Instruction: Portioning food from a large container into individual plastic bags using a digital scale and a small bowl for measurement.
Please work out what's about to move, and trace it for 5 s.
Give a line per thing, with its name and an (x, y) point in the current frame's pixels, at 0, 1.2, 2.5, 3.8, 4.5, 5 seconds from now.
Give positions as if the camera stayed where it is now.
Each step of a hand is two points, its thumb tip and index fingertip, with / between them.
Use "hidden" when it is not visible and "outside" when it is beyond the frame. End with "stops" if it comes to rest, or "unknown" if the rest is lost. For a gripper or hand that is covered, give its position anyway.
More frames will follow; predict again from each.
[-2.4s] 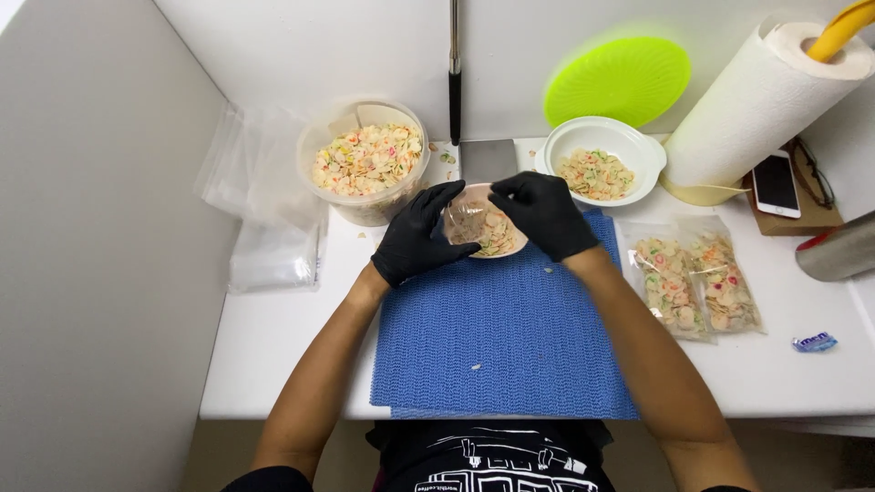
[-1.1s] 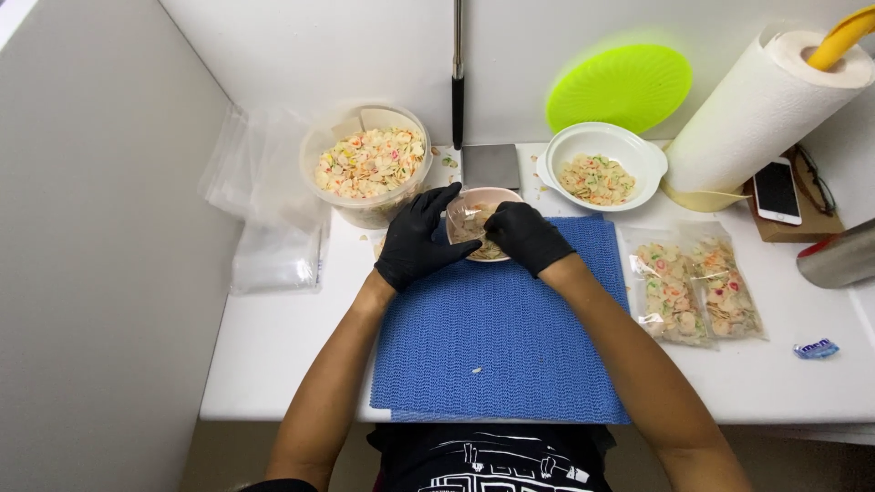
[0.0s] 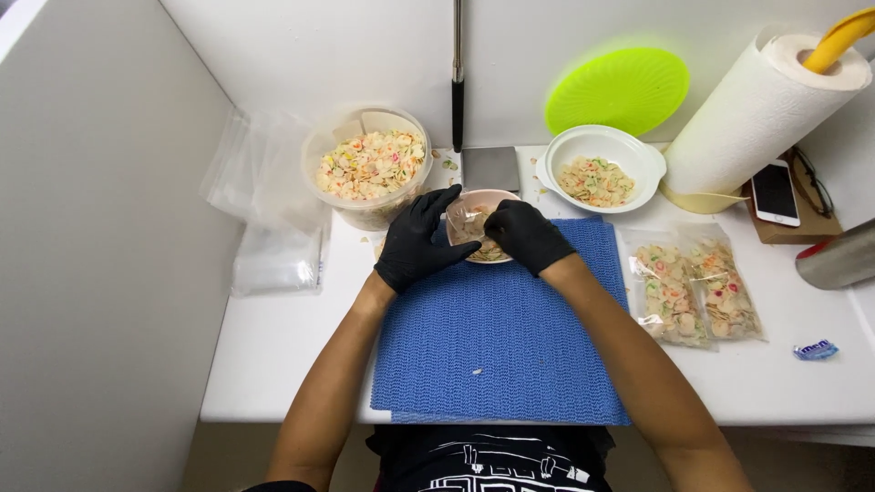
right hand: (483, 233)/(486, 230) (487, 230)/(487, 225) (483, 206)/(482, 197) (476, 206)/(477, 205) (483, 236)/(487, 235) (486, 243)/(490, 234)

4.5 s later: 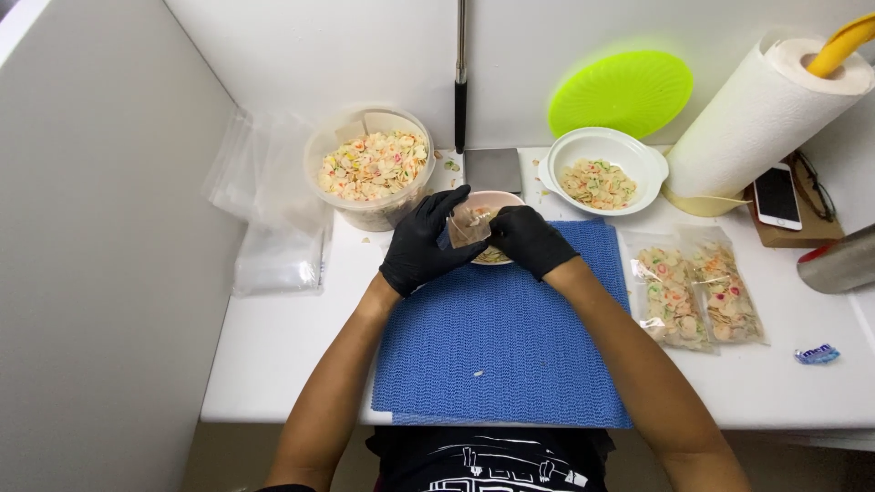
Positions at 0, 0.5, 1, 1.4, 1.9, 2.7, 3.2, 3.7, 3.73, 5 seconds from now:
right hand: (485, 237)/(489, 236) (488, 244)/(492, 235) (494, 219)/(493, 214) (495, 206)/(494, 203) (494, 232)/(492, 228) (493, 204)/(492, 198) (493, 232)/(492, 226) (495, 225)/(496, 216) (494, 236)/(494, 225) (496, 215)/(493, 208)

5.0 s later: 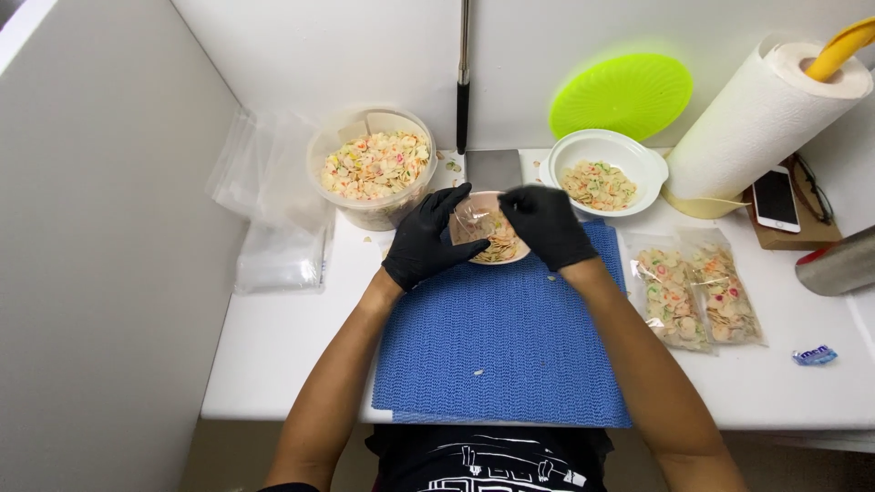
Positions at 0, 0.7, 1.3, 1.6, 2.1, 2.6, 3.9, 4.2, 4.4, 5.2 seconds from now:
right hand: (498, 215)/(494, 208) (502, 221)/(496, 205) (488, 245)/(489, 232) (495, 230)/(493, 222) (492, 205)/(492, 199) (496, 224)/(495, 220) (492, 202)/(490, 193) (485, 242)/(488, 233) stops

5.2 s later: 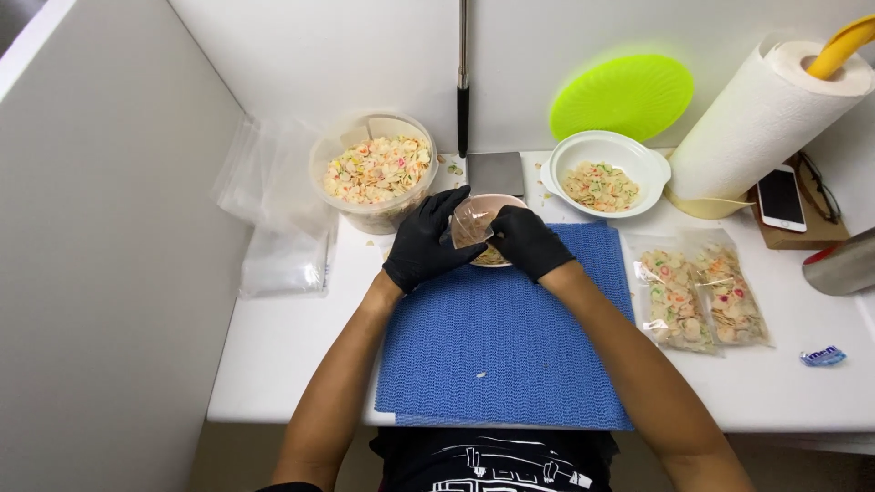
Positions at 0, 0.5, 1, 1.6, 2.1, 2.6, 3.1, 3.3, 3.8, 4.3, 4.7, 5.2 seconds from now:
right hand: (489, 238)/(489, 234) (493, 235)/(493, 223) (496, 206)/(496, 201) (489, 242)/(490, 232) (504, 216)/(500, 199) (496, 231)/(496, 217) (502, 220)/(500, 213) (493, 202)/(491, 196) (496, 229)/(495, 223) (495, 240)/(498, 229) (498, 212)/(498, 207) (491, 240)/(492, 234)

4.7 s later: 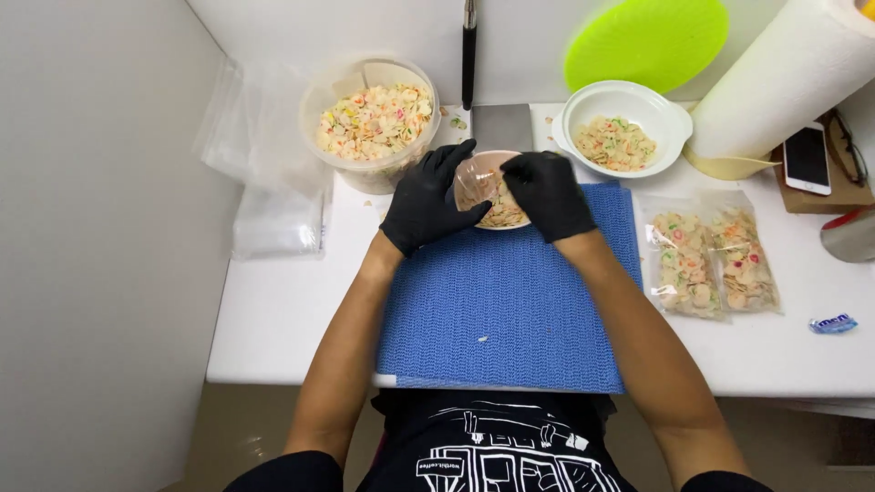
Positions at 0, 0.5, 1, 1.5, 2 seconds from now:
right hand: (503, 170)/(503, 165) (495, 200)/(496, 194) (499, 165)/(501, 159) (503, 178)/(505, 176) (497, 205)/(494, 192)

